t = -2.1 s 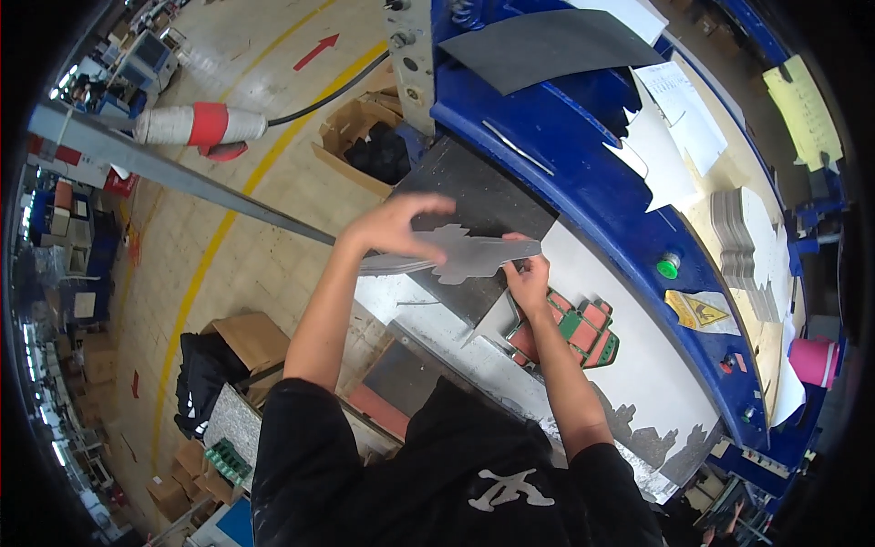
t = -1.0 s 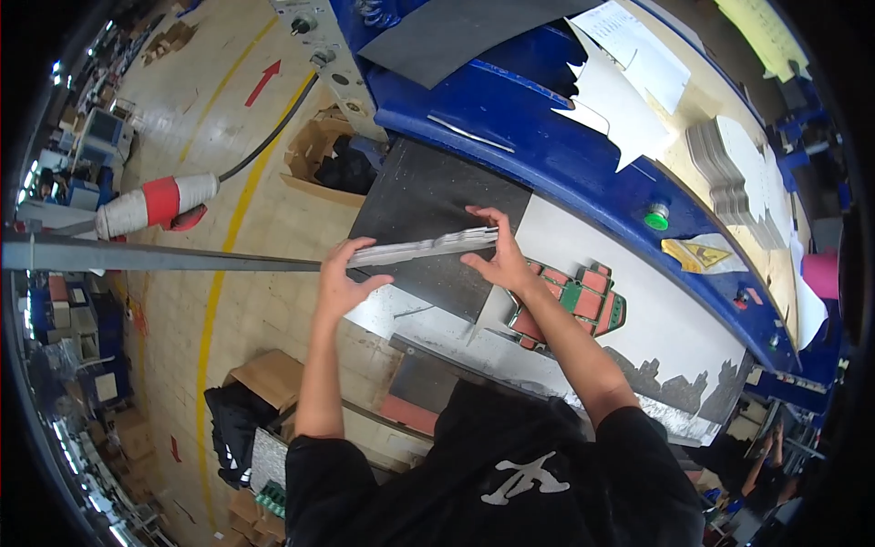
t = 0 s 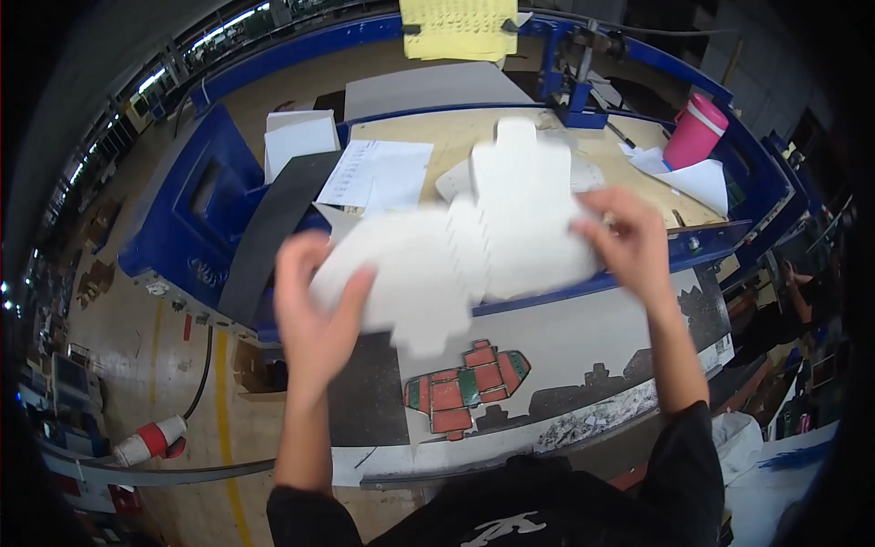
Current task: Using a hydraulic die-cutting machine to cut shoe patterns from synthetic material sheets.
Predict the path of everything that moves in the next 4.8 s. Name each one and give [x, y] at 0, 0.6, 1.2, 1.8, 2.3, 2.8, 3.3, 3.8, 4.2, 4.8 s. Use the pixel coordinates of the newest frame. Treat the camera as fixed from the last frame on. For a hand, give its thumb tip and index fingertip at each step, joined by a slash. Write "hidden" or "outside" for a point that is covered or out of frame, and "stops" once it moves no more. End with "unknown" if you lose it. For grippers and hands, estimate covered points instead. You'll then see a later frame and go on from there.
bunch of grey cut pattern pieces: [462, 253] [521, 175] [518, 171] stops
left hand: [368, 267]/[333, 245] [465, 225]/[448, 146] [468, 218]/[440, 143] [454, 166]/[430, 153] [456, 439]/[403, 387] [450, 434]/[401, 389] [451, 431]/[404, 386] [448, 431]/[396, 390] stops
right hand: [572, 226]/[576, 198] [579, 205]/[568, 137] [576, 192]/[570, 133] [616, 154]/[606, 141] [493, 406]/[507, 382] [490, 401]/[512, 388] [495, 400]/[515, 387] stops

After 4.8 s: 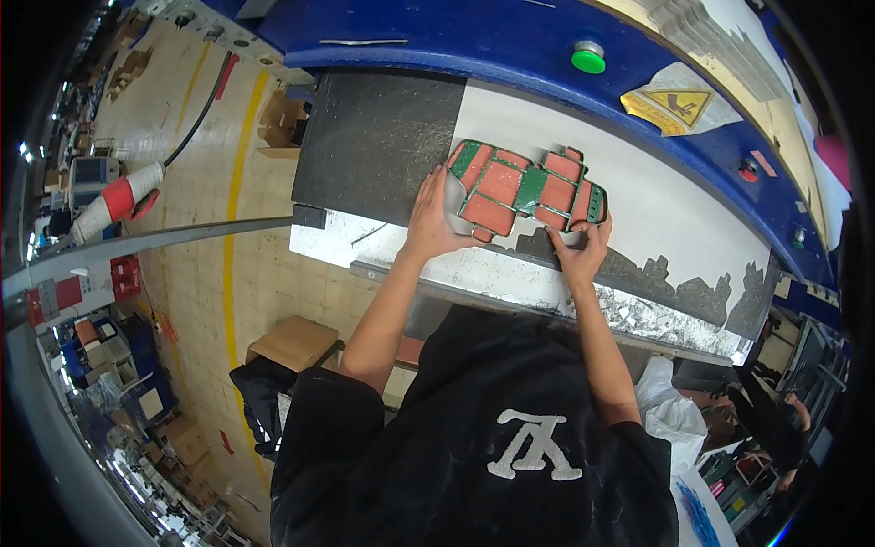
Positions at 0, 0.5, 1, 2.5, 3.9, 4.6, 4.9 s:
green and red cutting die: [529, 189] [528, 189] [521, 189] [524, 187] [485, 254] stops
sliding press table with black cutting mat: [547, 222] [547, 222] [547, 222] [547, 222] [550, 242] [567, 251] [565, 247]
left hand: [482, 239]/[441, 165] [483, 239]/[443, 162] [485, 237]/[446, 160] [482, 239]/[443, 160] [490, 227]/[467, 172] [575, 537]/[609, 520] outside
right hand: [551, 229]/[574, 227] [554, 230]/[577, 228] [559, 229]/[582, 230] [554, 229]/[576, 227] [555, 319]/[566, 304] [551, 311]/[560, 298] [543, 306]/[554, 293]

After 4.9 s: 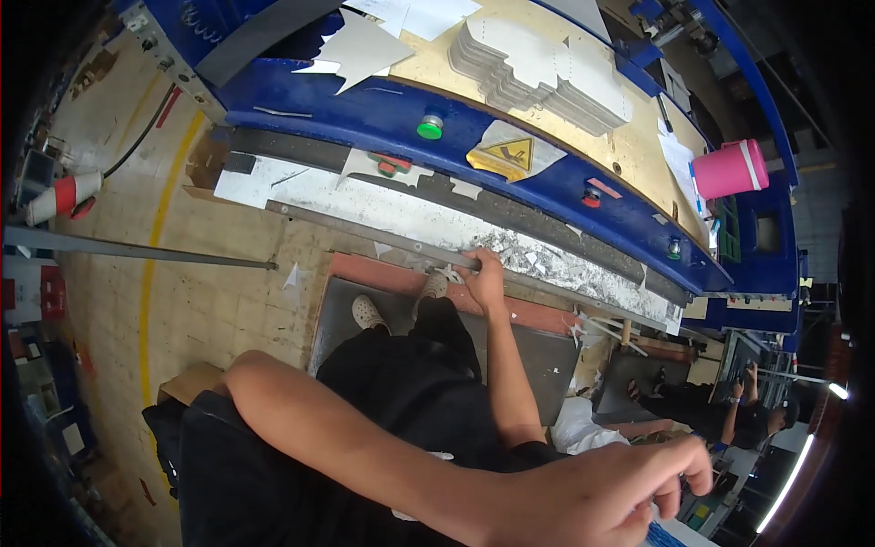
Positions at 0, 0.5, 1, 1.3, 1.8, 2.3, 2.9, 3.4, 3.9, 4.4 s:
green and red cutting die: [391, 165] [391, 165] [391, 165] [387, 153] [385, 188] [494, 205] [503, 207] stops
large light grey material sheet: [458, 186] [458, 186] [458, 186] [458, 186] [458, 186] [458, 186] [475, 188] [494, 207] stops
sliding press table with black cutting mat: [472, 219] [477, 220] [457, 218] [441, 248] stops
light grey die-cut pattern piece: hidden hidden hidden hidden hidden [411, 219] [408, 213] [411, 197] [406, 193] [406, 210]
left hand: [653, 518]/[701, 492] outside [435, 204]/[453, 181] [356, 183]/[348, 188] [363, 211]/[340, 196] [369, 201]/[355, 198] [360, 192]/[364, 190] [368, 192]/[365, 190] [371, 177]/[372, 180] [375, 209]/[377, 209]
right hand: [455, 270]/[465, 255] [468, 265]/[480, 252] [465, 276]/[474, 271] [377, 200]/[387, 177] [396, 208]/[407, 168] [488, 227]/[503, 187] [358, 231]/[385, 189] [399, 208]/[400, 183] [382, 213]/[385, 191] [409, 268]/[416, 243]

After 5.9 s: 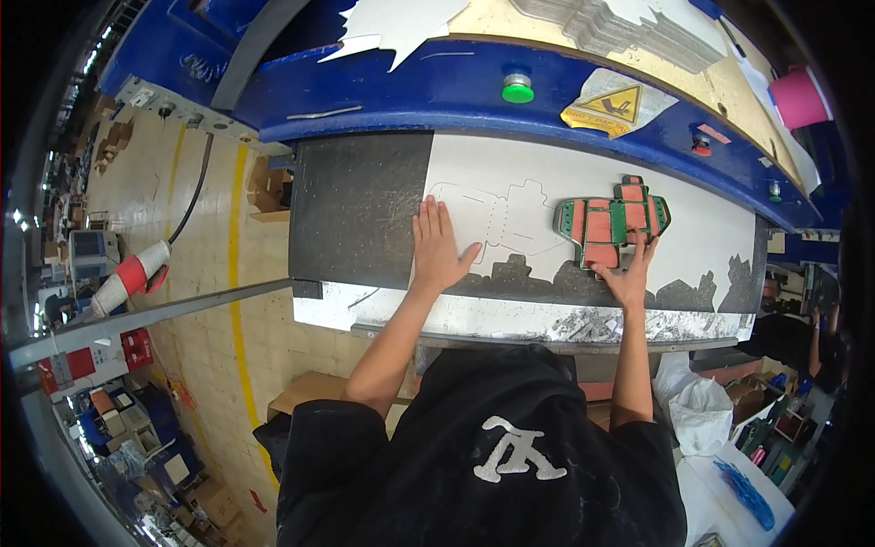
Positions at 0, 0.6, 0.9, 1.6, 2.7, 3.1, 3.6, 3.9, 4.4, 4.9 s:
green and red cutting die: [615, 222] [598, 221] [531, 213] [492, 222] stops
left hand: [477, 244]/[438, 203] [544, 283]/[524, 204] [506, 271]/[470, 192] [442, 284]/[412, 247] [444, 286]/[417, 252] [441, 289]/[415, 250] [438, 288]/[416, 248] [444, 284]/[417, 245] [455, 271]/[432, 235] [461, 267]/[437, 232]
right hand: [594, 264]/[641, 226] [606, 250]/[660, 207] [549, 260]/[598, 221] [531, 264]/[555, 224] [541, 265]/[563, 232] [539, 266]/[559, 232] [537, 265]/[559, 231] [545, 263]/[574, 223] [552, 251]/[563, 201] [555, 247]/[566, 197]

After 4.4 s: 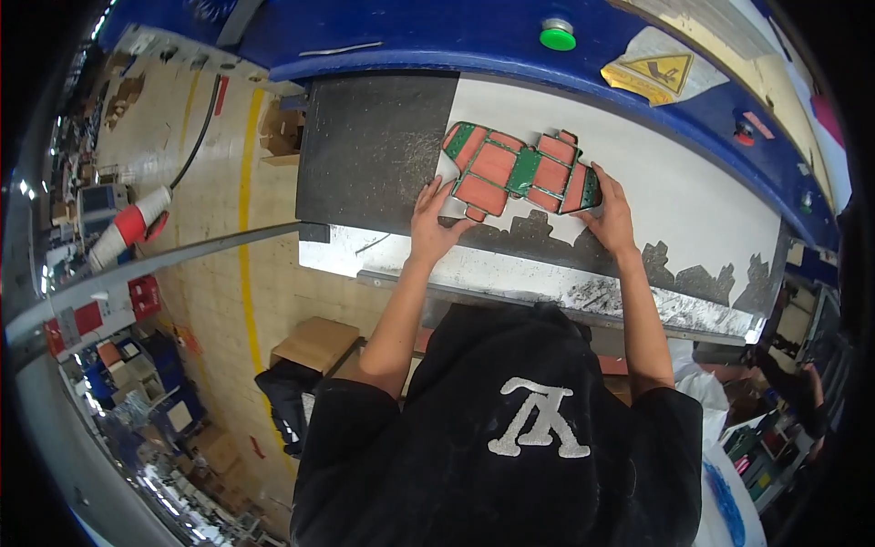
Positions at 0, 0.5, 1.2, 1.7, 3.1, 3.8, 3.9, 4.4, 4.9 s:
green and red cutting die: [522, 171] [520, 172] [513, 171] [515, 168] [534, 153] [544, 154] stops
large light grey material sheet: [629, 171] [629, 171] [629, 171] [629, 171] [629, 171] [638, 193] [637, 193] [638, 184] [628, 172]
left hand: [474, 222]/[453, 181] [481, 218]/[459, 177] [490, 221]/[454, 176] [489, 222]/[463, 189] [463, 235]/[439, 206] [444, 227]/[417, 191] [444, 225]/[418, 191] [448, 219]/[431, 190] [451, 212]/[428, 179]
right hand: [578, 213]/[595, 162] [581, 209]/[599, 160] [588, 212]/[603, 165] [601, 218]/[610, 170] [580, 226]/[590, 180] [640, 233]/[666, 245] [646, 231]/[667, 247] [648, 219]/[671, 233] [637, 214]/[683, 211]

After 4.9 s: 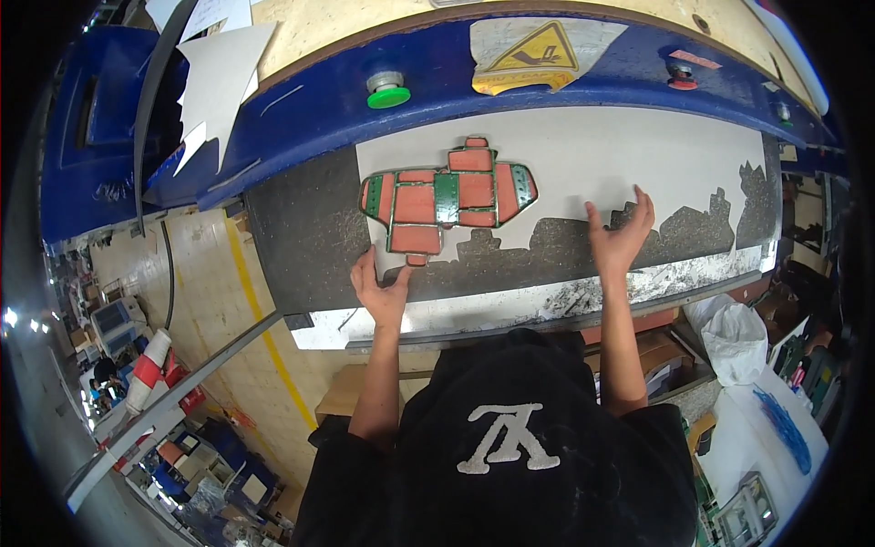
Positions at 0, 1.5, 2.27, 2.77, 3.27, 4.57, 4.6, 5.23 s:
green and red cutting die: [446, 197] [441, 191] [395, 67] stops
large light grey material sheet: [567, 164] [489, 3] stops
sliding press table with black cutting mat: [520, 232] [520, 232] [471, 133] [511, 87] [522, 79] [534, 87] [532, 87] [477, 136]
left hand: [408, 267]/[374, 247] [417, 280]/[374, 252] [87, 188]/[91, 192] [168, 76]/[121, 81] outside outside outside [372, 175]/[359, 159]
right hand: [593, 203]/[643, 184] [515, 221]/[521, 171] [571, 226]/[552, 207] [560, 167]/[544, 151] [557, 137]/[539, 113] [539, 142]/[544, 121] [542, 149]/[546, 128] [450, 190]/[445, 142]

